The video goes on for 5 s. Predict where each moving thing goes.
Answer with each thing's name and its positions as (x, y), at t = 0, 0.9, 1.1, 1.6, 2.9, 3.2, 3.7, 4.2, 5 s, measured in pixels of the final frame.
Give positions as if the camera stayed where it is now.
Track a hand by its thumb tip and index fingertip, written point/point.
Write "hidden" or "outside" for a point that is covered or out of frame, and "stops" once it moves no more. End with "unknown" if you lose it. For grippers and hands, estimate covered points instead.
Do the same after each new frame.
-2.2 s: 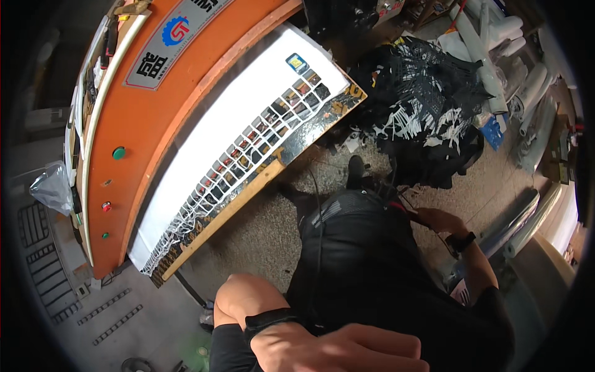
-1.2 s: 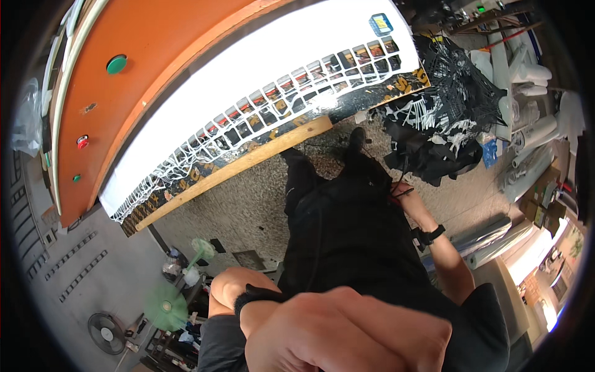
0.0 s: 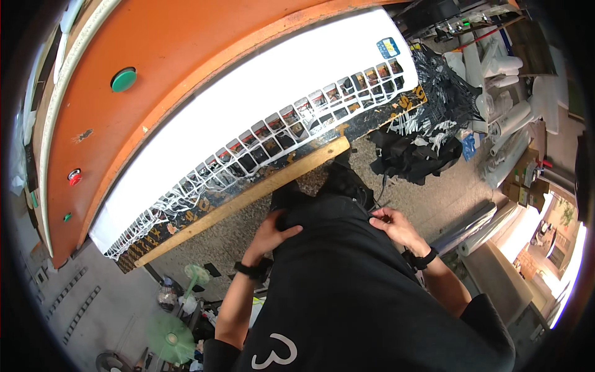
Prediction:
left hand: (298, 227)/(285, 209) (302, 264)/(318, 220) (303, 274)/(318, 225) (256, 332)/(250, 281) (286, 209)/(288, 203) (301, 204)/(300, 196) (303, 209)/(299, 202) (269, 250)/(262, 242) (290, 232)/(288, 223)
right hand: (371, 221)/(373, 217) (386, 265)/(391, 248) (392, 279)/(393, 260) (342, 288)/(342, 258) (361, 189)/(357, 184) (354, 192)/(352, 184) (357, 187)/(359, 178) (397, 219)/(400, 213) (379, 216)/(376, 209)

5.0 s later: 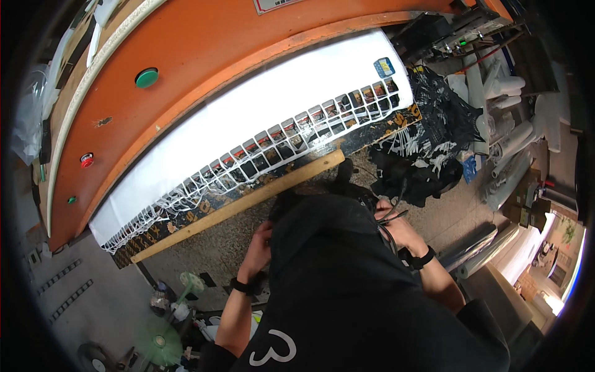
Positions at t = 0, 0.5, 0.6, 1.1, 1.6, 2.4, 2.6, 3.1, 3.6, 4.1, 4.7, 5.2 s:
left hand: (285, 239)/(284, 231) (295, 243)/(293, 220) (293, 240)/(291, 216) (299, 240)/(287, 214) (279, 217)/(272, 211) (255, 284)/(264, 271) (270, 294)/(272, 281) (280, 304)/(280, 303) (252, 228)/(256, 230) (314, 222)/(321, 193) (354, 239)/(391, 219) (311, 235)/(337, 204)
right hand: (372, 229)/(370, 222) (369, 198)/(370, 197) (373, 195)/(372, 194) (375, 209)/(380, 209) (371, 192)/(374, 197) (402, 266)/(394, 253) (397, 279)/(390, 270) (383, 277)/(378, 275) (395, 205)/(390, 211) (371, 201)/(379, 207) (377, 219)/(376, 215) (370, 211)/(364, 207)

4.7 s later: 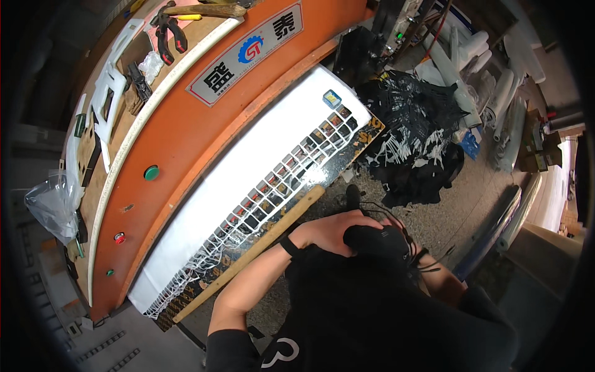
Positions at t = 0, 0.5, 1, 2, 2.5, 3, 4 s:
left hand: (350, 254)/(379, 226) (311, 261)/(327, 229) (311, 262)/(328, 230) (367, 240)/(359, 215) (351, 229)/(348, 207) (334, 238)/(326, 220) (304, 172)/(293, 170)
right hand: (382, 231)/(381, 227) (371, 226)/(365, 224) (357, 226)/(355, 223) (402, 151)/(404, 152) (357, 108)/(358, 102) (380, 137)/(385, 125) (419, 206)/(417, 209)

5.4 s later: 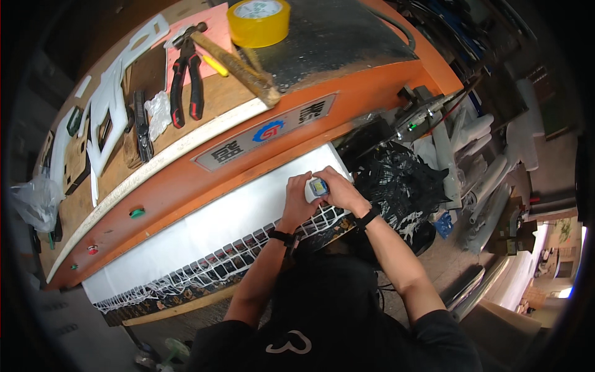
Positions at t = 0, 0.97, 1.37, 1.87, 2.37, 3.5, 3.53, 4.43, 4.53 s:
small blue and yellow cutting die: (319, 187) (311, 189) (310, 179) hidden hidden hidden hidden (306, 165) (308, 167)
white sheet with cut-out grid: (223, 234) (223, 234) (223, 234) (203, 222) (154, 272) (198, 223) (199, 223) (221, 225) (221, 225)
black sliding board with wooden rail: (231, 282) (231, 282) (231, 282) (213, 256) (161, 287) (198, 259) (200, 260) (242, 283) (242, 283)
left hand: (319, 200)/(312, 173) (312, 198)/(310, 182) (314, 190)/(304, 165) (259, 246)/(244, 239) (231, 252)/(207, 239) (236, 238)/(218, 227) (238, 235)/(221, 224) (298, 197)/(294, 173) (300, 200)/(298, 175)
right hand: (325, 199)/(317, 178) (347, 225)/(354, 205) (347, 216)/(354, 196) (296, 215)/(300, 207) (176, 244)/(175, 237) (259, 237)/(249, 209) (259, 236)/(250, 209) (305, 173)/(316, 159) (302, 172)/(314, 159)

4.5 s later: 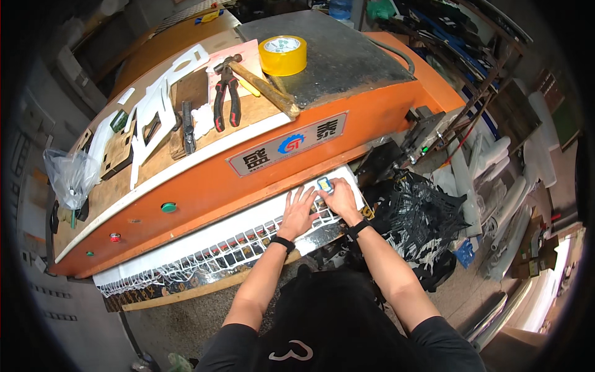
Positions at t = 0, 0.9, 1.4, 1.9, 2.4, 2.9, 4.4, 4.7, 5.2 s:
small blue and yellow cutting die: (325, 185) (324, 212) (322, 218) (319, 211) (314, 192) hidden hidden hidden hidden
white sheet with cut-out grid: (237, 231) (237, 231) (237, 231) (237, 231) (233, 230) (221, 226) (218, 229) (215, 229) (227, 222)
black sliding board with wooden rail: (244, 268) (244, 268) (244, 268) (244, 268) (249, 270) (230, 255) (224, 243) (213, 245) (222, 262)
left hand: (318, 215)/(316, 192) (322, 226)/(316, 203) (323, 229)/(316, 210) (319, 222)/(312, 204) (296, 227)/(284, 210) (230, 273)/(220, 268) (228, 265)/(197, 246) (248, 251)/(224, 235) (251, 238)/(243, 236)
right hand: (320, 190)/(332, 178) (325, 225)/(335, 212) (350, 263)/(357, 248) (347, 258)/(354, 242) (340, 239)/(348, 227) (278, 258)/(270, 234) (282, 244)/(272, 216) (276, 244)/(277, 214) (283, 258)/(283, 230)

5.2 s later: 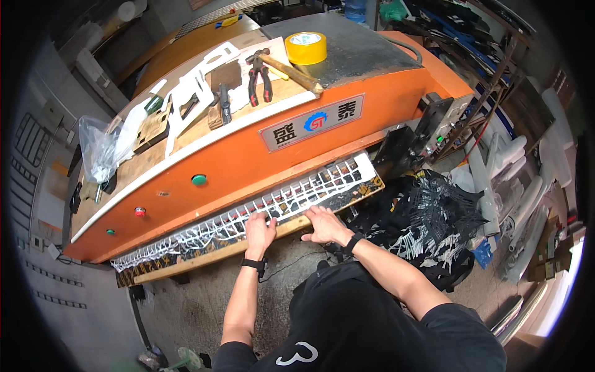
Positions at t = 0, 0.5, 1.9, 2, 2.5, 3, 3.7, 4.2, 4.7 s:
small blue and yellow cutting die: hidden (337, 177) (333, 205) (333, 205) (330, 200) (326, 185) hidden hidden hidden
white sheet with cut-out grid: (251, 206) (264, 223) (264, 223) (264, 223) (264, 223) (258, 215) (236, 216) (210, 223) (218, 219)
black sliding board with wooden rail: (245, 237) (272, 262) (272, 262) (272, 262) (272, 262) (270, 247) (243, 234) (210, 237) (223, 232)
left hand: (275, 220)/(266, 219) (332, 199)/(330, 183) (335, 217)/(331, 198) (333, 216)/(328, 198) (330, 211)/(325, 193) (318, 215)/(308, 188) (222, 247)/(204, 242) (113, 236)/(113, 242) (142, 241)/(146, 247)
right hand: (304, 240)/(306, 213) (337, 185)/(346, 175) (356, 254)/(366, 240) (357, 256)/(365, 241) (355, 249)/(362, 235) (350, 236)/(358, 221) (300, 240)/(297, 214) (258, 218)/(258, 202) (249, 221)/(251, 207)

